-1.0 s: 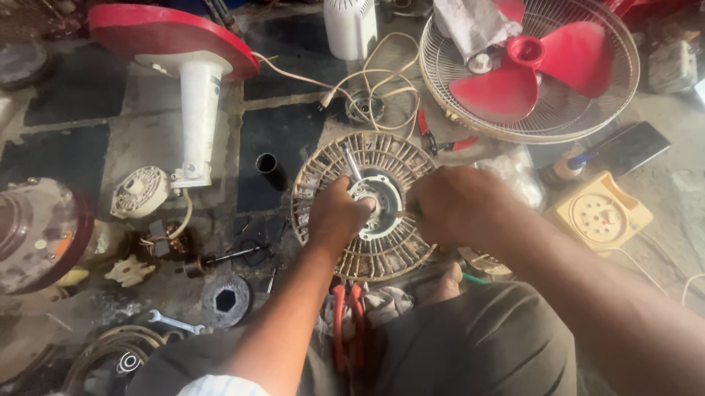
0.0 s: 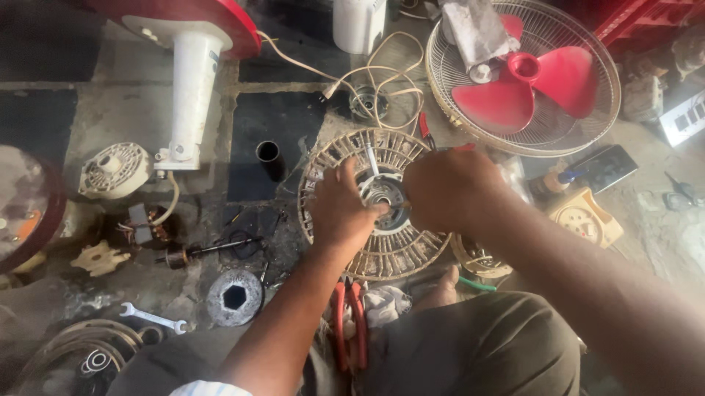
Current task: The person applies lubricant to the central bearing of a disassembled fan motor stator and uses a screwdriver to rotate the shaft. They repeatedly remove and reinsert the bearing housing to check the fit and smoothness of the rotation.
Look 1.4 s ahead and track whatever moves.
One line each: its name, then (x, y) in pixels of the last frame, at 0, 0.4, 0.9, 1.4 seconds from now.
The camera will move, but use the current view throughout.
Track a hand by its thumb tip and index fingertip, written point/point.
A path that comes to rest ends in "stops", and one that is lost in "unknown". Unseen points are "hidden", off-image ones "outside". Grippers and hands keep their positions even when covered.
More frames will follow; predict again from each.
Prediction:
green and yellow screwdriver: (415, 208) (409, 205) (457, 194) (417, 199)
left hand: (387, 206)/(358, 165) (389, 195)/(385, 183) (374, 203)/(385, 192) (374, 205)/(383, 190)
right hand: (428, 212)/(428, 205) (434, 213)/(431, 207) (448, 209)/(457, 198) (405, 223)/(413, 212)

